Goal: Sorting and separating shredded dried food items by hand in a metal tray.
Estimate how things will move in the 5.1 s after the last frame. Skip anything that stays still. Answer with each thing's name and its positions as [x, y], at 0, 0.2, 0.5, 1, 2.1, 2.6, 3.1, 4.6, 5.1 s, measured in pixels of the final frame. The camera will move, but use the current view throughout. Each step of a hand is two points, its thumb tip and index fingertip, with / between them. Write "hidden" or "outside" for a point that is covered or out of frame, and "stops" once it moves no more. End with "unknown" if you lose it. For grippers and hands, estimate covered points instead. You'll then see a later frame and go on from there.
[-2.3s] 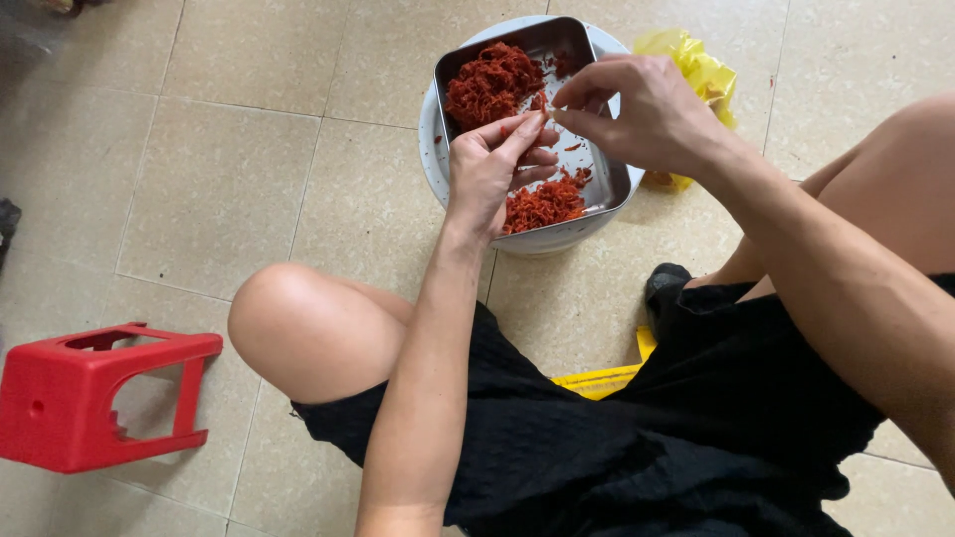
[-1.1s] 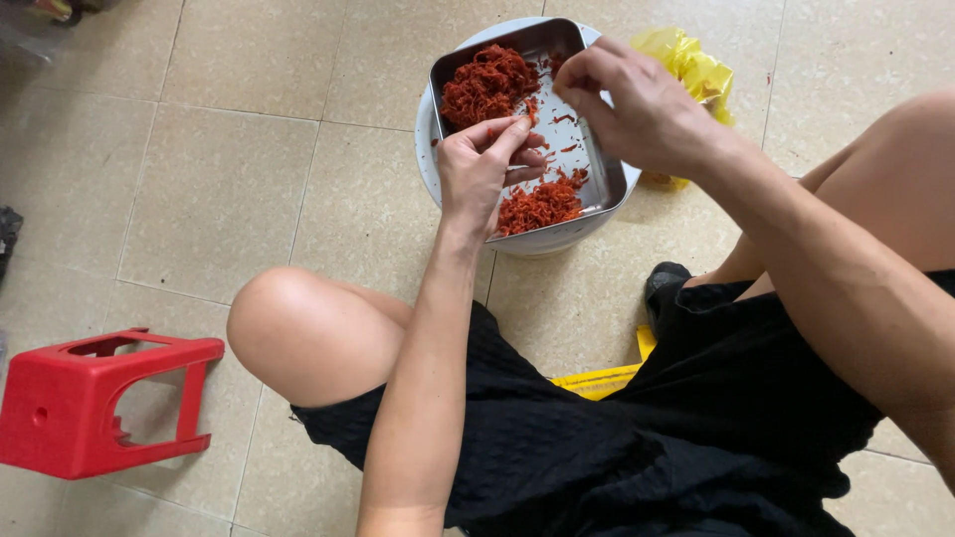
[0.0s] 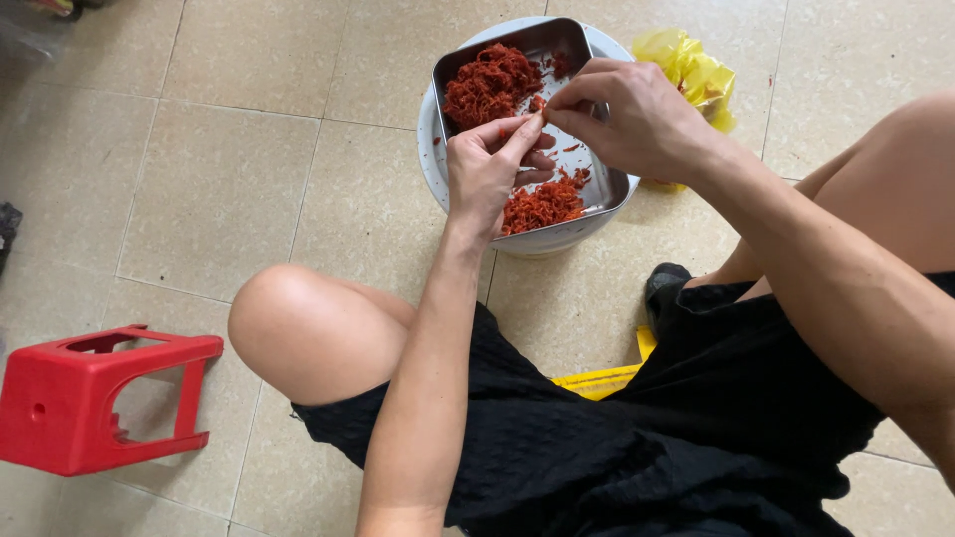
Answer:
handful of red dried shreds: [536, 128] [537, 128] [531, 137] [535, 141] [532, 156] [521, 150] [518, 153] [530, 120] [529, 118]
left hand: [536, 124]/[542, 119] [538, 124]/[544, 127] [524, 128]/[532, 130] [541, 132]/[542, 128] [536, 134]/[547, 137] [522, 126]/[532, 101] [515, 127]/[529, 100] [532, 125]/[527, 96] [525, 126]/[523, 97]
right hand: [559, 117]/[553, 109] [562, 115]/[561, 113] [581, 88]/[576, 86] [571, 110]/[573, 106] [590, 131]/[569, 127] [573, 112]/[568, 105] [558, 118]/[550, 110] [583, 84]/[575, 80] [558, 98]/[568, 96]

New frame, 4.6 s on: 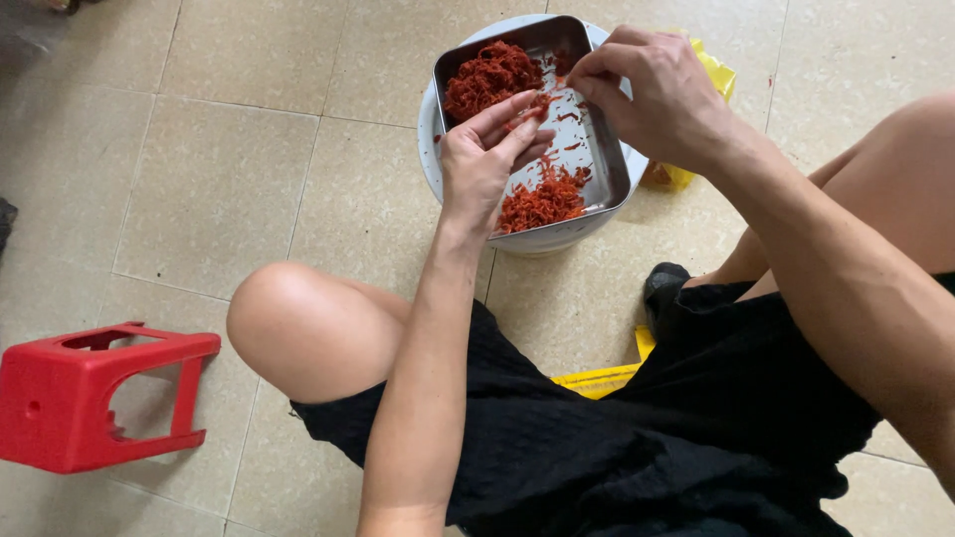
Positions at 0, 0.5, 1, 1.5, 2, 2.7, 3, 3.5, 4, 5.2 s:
handful of red dried shreds: [531, 118] [531, 116] [513, 108] [528, 118] [522, 115] [501, 149] [528, 134] [498, 120] [506, 118] [525, 121]
left hand: [533, 123]/[529, 94] [526, 123]/[525, 95] [506, 114]/[503, 94] [525, 122]/[526, 100] [516, 116]/[513, 96] [500, 111]/[520, 108] [532, 115]/[543, 117] [482, 107]/[489, 105] [492, 106]/[500, 104] [527, 120]/[525, 115]
right hand: [584, 83]/[577, 78] [560, 96]/[570, 94] [588, 69]/[591, 68] [569, 81]/[572, 75] [565, 116]/[552, 103] [563, 89]/[564, 83] [552, 104]/[555, 100] [584, 62]/[583, 57] [578, 70]/[583, 69] [556, 108]/[555, 106]

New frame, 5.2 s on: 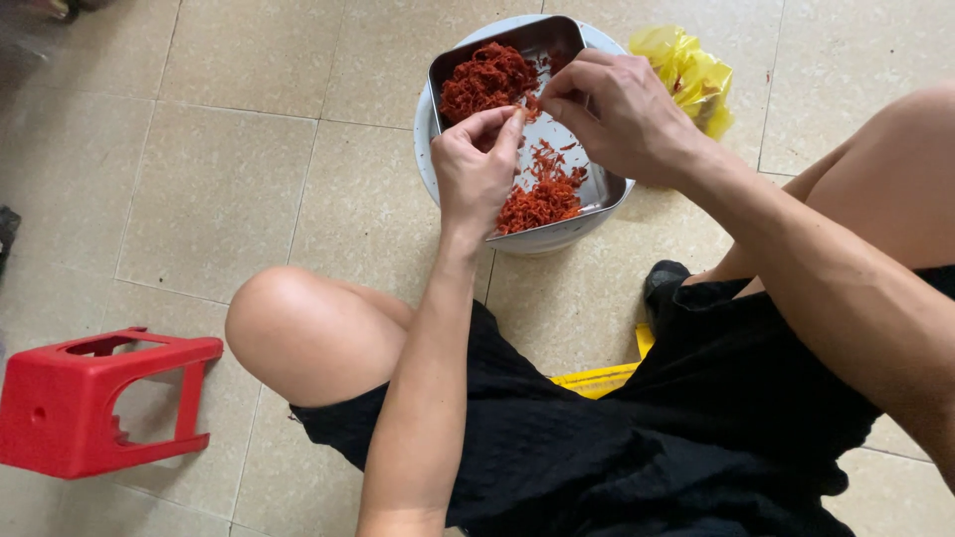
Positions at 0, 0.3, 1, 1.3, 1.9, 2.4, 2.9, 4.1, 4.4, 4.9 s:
handful of red dried shreds: [519, 119] [523, 115] [518, 122] [529, 116] [513, 124] [523, 153] [512, 150] [523, 131] [511, 141] [509, 139]
left hand: [521, 119]/[519, 113] [520, 112]/[526, 105] [521, 116]/[519, 110] [537, 122]/[533, 109] [511, 121]/[507, 114] [521, 164]/[526, 154] [515, 132]/[529, 93] [519, 116]/[527, 112] [511, 106]/[521, 105] [511, 108]/[518, 116]
right hand: [550, 106]/[549, 104] [571, 88]/[565, 82] [572, 87]/[569, 78] [557, 111]/[554, 104] [568, 85]/[565, 76] [572, 139]/[562, 130] [546, 152]/[529, 130] [555, 104]/[567, 106] [563, 81]/[562, 88] [567, 99]/[558, 96]

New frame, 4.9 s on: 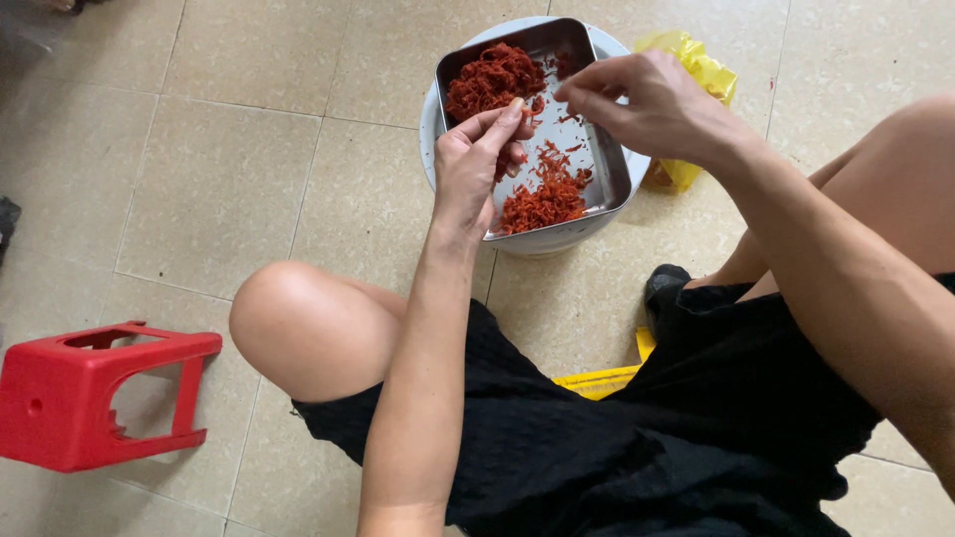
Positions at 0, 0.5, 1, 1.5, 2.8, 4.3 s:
handful of red dried shreds: [513, 140] [520, 131] [516, 129] [534, 115] [538, 125] [502, 167]
left hand: [515, 109]/[522, 117] [518, 110]/[525, 114] [507, 106]/[517, 116] [530, 113]/[534, 108] [536, 130]/[538, 123] [505, 109]/[527, 116]
right hand: [571, 101]/[563, 98] [552, 117]/[549, 106] [546, 125]/[543, 113] [557, 120]/[553, 109] [556, 127]/[546, 117] [562, 133]/[554, 126]

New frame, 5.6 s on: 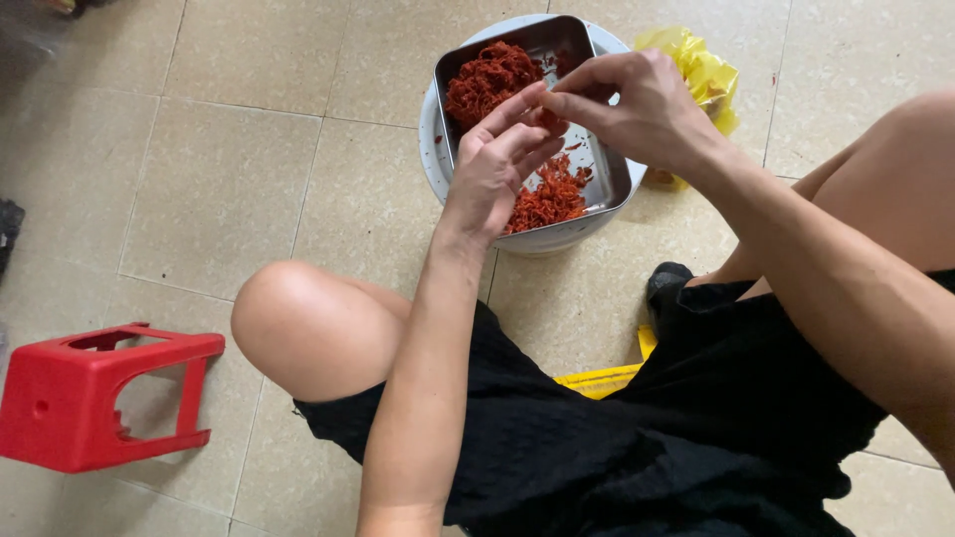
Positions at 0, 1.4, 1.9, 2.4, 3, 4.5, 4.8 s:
left hand: [538, 129]/[542, 84] [517, 119]/[525, 113] [536, 127]/[534, 110] [539, 129]/[536, 117] [517, 115]/[519, 111] [516, 132]/[517, 122] [539, 124]/[541, 113]
right hand: [550, 104]/[553, 96] [569, 100]/[573, 101] [567, 108]/[556, 91] [559, 116]/[553, 104] [578, 109]/[563, 89] [558, 111]/[549, 107] [564, 113]/[554, 104]

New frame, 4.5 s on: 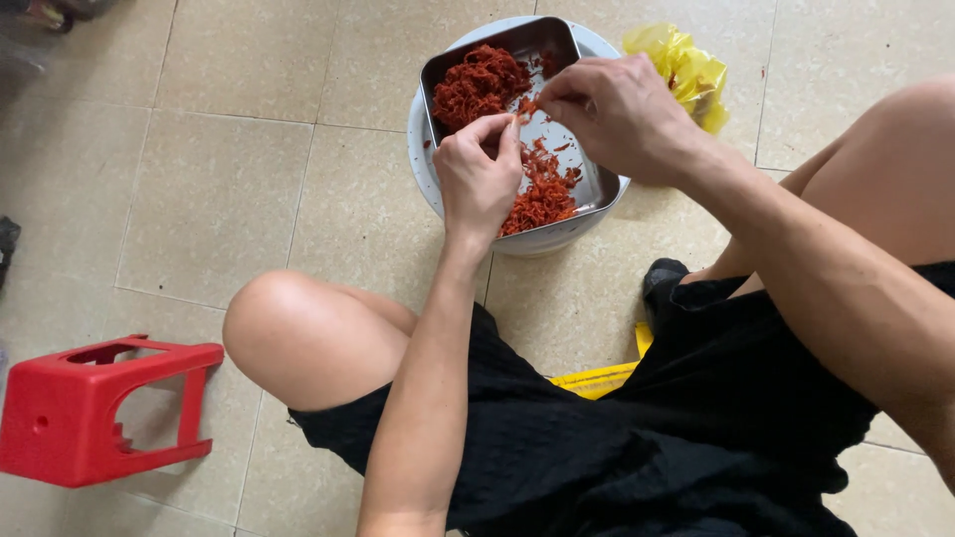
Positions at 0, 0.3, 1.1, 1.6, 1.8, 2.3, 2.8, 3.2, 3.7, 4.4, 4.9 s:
handful of red dried shreds: [522, 116] [533, 115] [527, 119] [519, 130] [520, 144] [531, 159] [529, 118] [534, 119] [535, 130] [500, 123] [533, 127]
left hand: [510, 128]/[512, 117] [533, 119]/[535, 108] [528, 124]/[527, 114] [515, 124]/[517, 121] [515, 141]/[522, 143] [534, 161]/[535, 159] [523, 125]/[515, 90] [521, 128]/[516, 96] [523, 136]/[520, 103] [492, 126]/[488, 99] [517, 130]/[517, 102]
right hand: [553, 106]/[543, 102] [558, 108]/[548, 99] [559, 107]/[548, 97] [568, 92]/[555, 85] [580, 105]/[565, 99] [584, 130]/[561, 133] [567, 126]/[554, 121] [569, 108]/[558, 102] [557, 119]/[547, 113] [584, 80]/[578, 69] [558, 112]/[556, 109]

